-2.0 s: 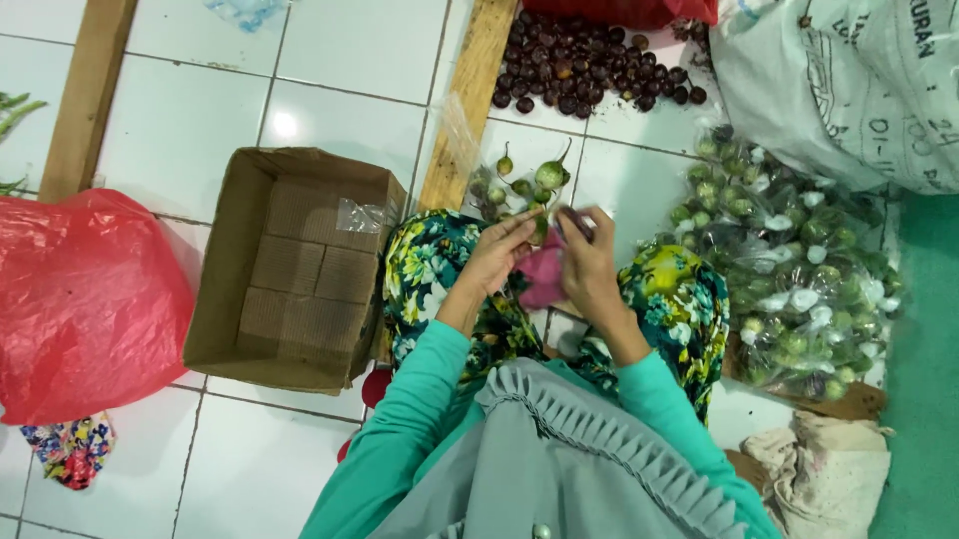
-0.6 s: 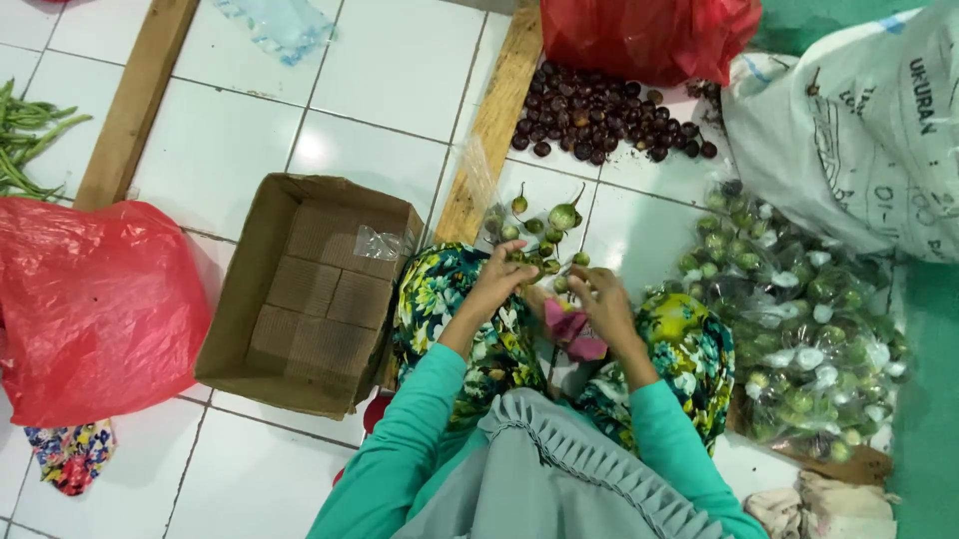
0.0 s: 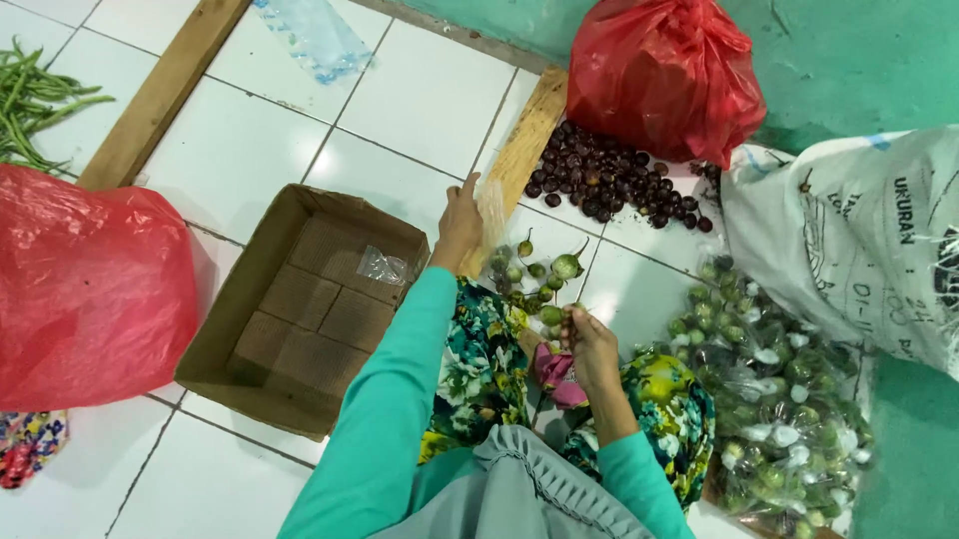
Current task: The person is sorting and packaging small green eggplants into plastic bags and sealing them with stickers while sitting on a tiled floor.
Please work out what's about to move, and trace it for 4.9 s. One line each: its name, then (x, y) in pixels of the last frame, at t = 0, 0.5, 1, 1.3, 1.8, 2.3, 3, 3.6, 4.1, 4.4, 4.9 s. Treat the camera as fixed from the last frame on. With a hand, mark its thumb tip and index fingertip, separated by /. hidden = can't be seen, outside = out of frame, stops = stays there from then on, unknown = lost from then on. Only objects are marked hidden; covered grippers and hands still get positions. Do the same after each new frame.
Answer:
small clear plastic bag: (496, 237) (502, 231) (542, 262) (532, 269) (559, 284) (625, 272) (638, 271) (624, 286) (617, 290) (609, 303) (604, 326)
small green eggplant: (551, 316) (574, 327) (564, 232) (563, 250) (562, 283) (602, 290) (594, 279) (586, 295) (577, 309) hidden hidden
left hand: (474, 204)/(476, 175) (511, 203)/(510, 201) (541, 248)/(541, 246) (539, 251)/(537, 248) (560, 252)/(555, 247) (582, 323)/(583, 255) (589, 318)/(578, 280) (588, 318)/(581, 268) (589, 327)/(581, 278) (592, 322)/(590, 295) (594, 332)/(590, 287)
right hand: (578, 312)/(565, 311) (602, 328)/(589, 327) (589, 240)/(579, 237) (555, 240)/(555, 240) (583, 268)/(579, 262) (650, 268)/(648, 258) (690, 245)/(690, 237) (673, 256)/(673, 246) (658, 274)/(658, 263) (640, 290)/(642, 281) (635, 303)/(637, 290)

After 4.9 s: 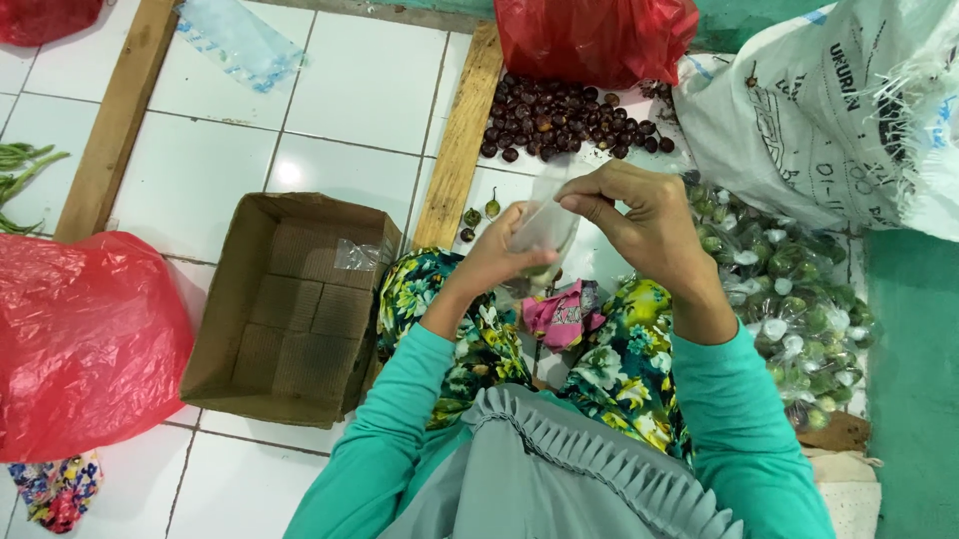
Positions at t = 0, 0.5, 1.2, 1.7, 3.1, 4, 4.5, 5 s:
small clear plastic bag: (545, 232) (553, 268) (565, 277) (558, 283) (554, 262) (548, 298) stops
left hand: (554, 254)/(547, 215) (568, 298)/(587, 262) (570, 314)/(591, 310) (557, 292)/(568, 287) (563, 277)/(570, 285) (558, 295)/(561, 314) (554, 297)/(554, 318) (555, 301)/(552, 321)
right hand: (568, 203)/(568, 191) (563, 231)/(561, 215) (553, 228)/(549, 221) (567, 285)/(574, 255) (586, 257)/(606, 192) (595, 230)/(593, 226) (578, 246)/(575, 242) (570, 243)/(569, 243)

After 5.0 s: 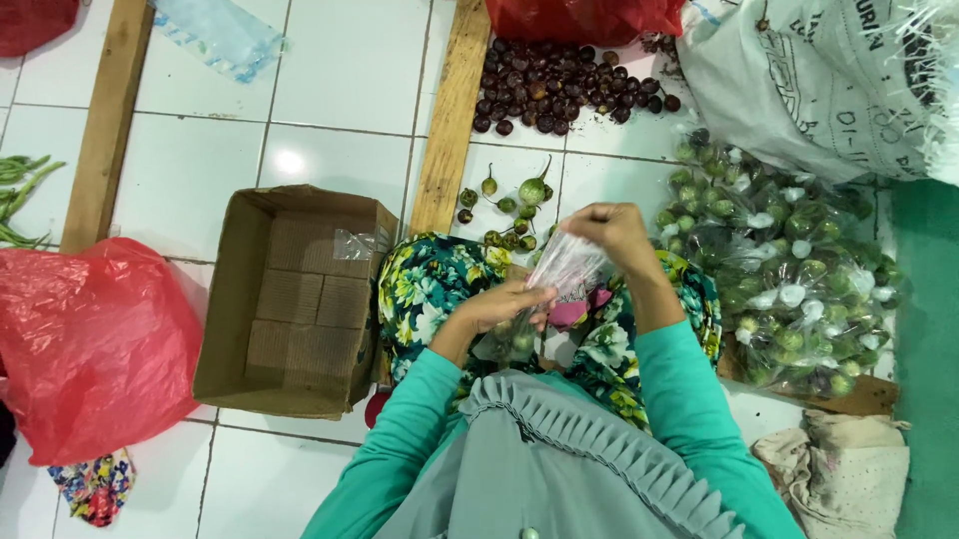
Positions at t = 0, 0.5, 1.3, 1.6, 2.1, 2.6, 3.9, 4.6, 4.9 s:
small clear plastic bag: (545, 293) (540, 294) (541, 284) (539, 280) (537, 300) (531, 296) (536, 272) stops
left hand: (552, 292)/(552, 311) (552, 277)/(552, 296) (550, 276)/(551, 298) (540, 271)/(538, 293) (535, 268)/(551, 300) (543, 264)/(545, 286) (559, 232)/(569, 246) (554, 238)/(556, 262) (549, 238)/(561, 261)
right hand: (564, 230)/(564, 229) (551, 250)/(548, 253) (560, 231)/(565, 243) (605, 214)/(598, 196) (572, 235)/(571, 238) (547, 250)/(544, 239) (570, 202)/(568, 209) (571, 221)/(566, 220) (599, 196)/(592, 197)

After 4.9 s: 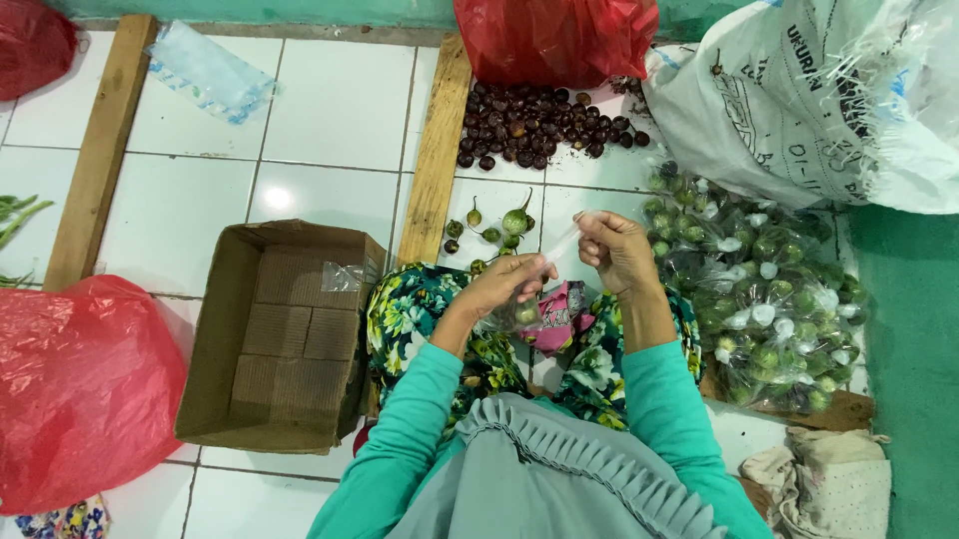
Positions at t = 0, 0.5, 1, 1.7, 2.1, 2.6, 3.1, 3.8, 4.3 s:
small clear plastic bag: (529, 295) (529, 289) (534, 289) (529, 285) (517, 306) (510, 310) (520, 294) (511, 304) (507, 310)
right hand: (585, 218)/(578, 220) (555, 227)/(554, 234) (576, 223)/(573, 207) (570, 219)/(564, 210) (553, 226)/(547, 228) (546, 251)/(541, 250) (546, 257)/(534, 233) (586, 249)/(565, 235) (558, 286)/(523, 255)

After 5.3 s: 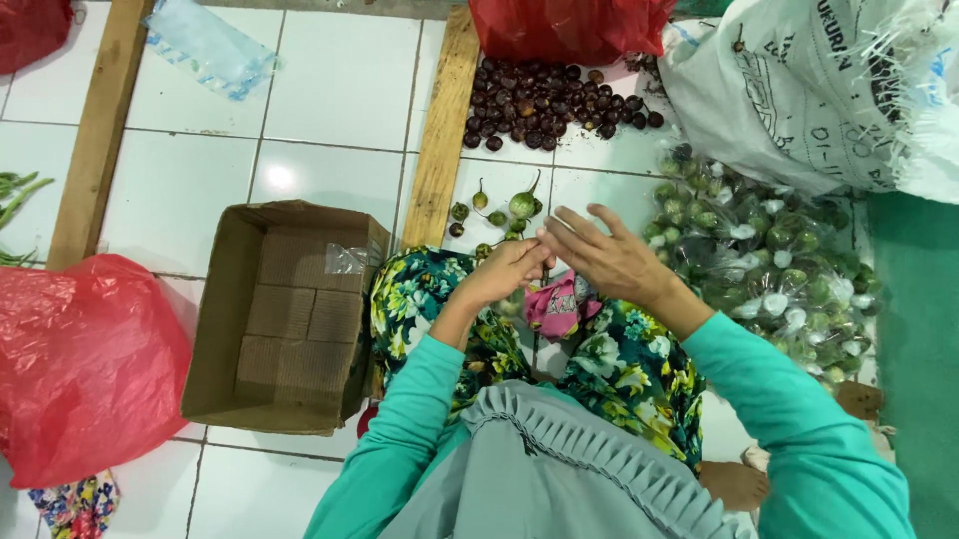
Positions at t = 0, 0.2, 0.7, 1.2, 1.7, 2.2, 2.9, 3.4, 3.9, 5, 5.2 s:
small clear plastic bag: (517, 295) (515, 292) (521, 264) (519, 266) (524, 261) (525, 255) (522, 258) (527, 256) (527, 259) (534, 260) (534, 257)
left hand: (546, 247)/(548, 270) (552, 249)/(550, 272) (541, 226)/(545, 244) (532, 223)/(548, 220) (548, 227)/(548, 190) (522, 222)/(531, 204) (533, 227)/(517, 223) (535, 232)/(524, 225) (525, 228)/(523, 230) (532, 236)/(539, 230) (536, 235)/(541, 225)
right hand: (578, 247)/(543, 226) (586, 244)/(556, 222) (602, 204)/(580, 181) (575, 241)/(546, 216) (544, 212)/(537, 197) (541, 228)/(535, 221) (539, 234)/(536, 217) (542, 227)/(540, 218) (533, 235)/(536, 213) (544, 237)/(546, 222) (546, 231)/(551, 222)

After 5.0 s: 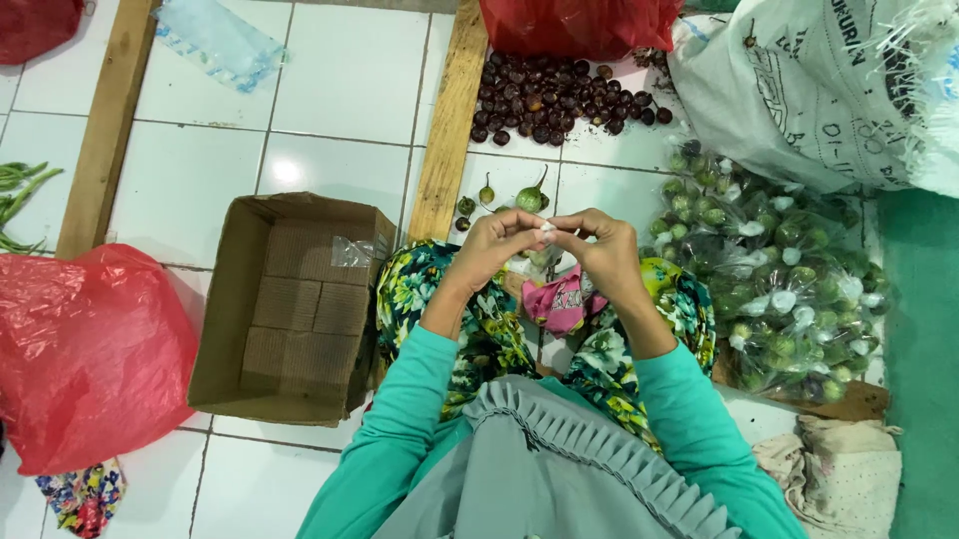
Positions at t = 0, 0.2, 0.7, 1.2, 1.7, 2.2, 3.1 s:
left hand: (538, 233)/(545, 227) (543, 232)/(548, 222) (536, 225)/(538, 214) (530, 228)/(534, 209) (529, 222)/(533, 221) (528, 227)/(528, 220) (544, 257)/(547, 238)
right hand: (550, 234)/(552, 219) (552, 228)/(557, 219) (549, 221)/(553, 215) (552, 223)/(554, 217) (537, 230)/(541, 210) (539, 229)/(542, 219) (588, 208)/(581, 210)

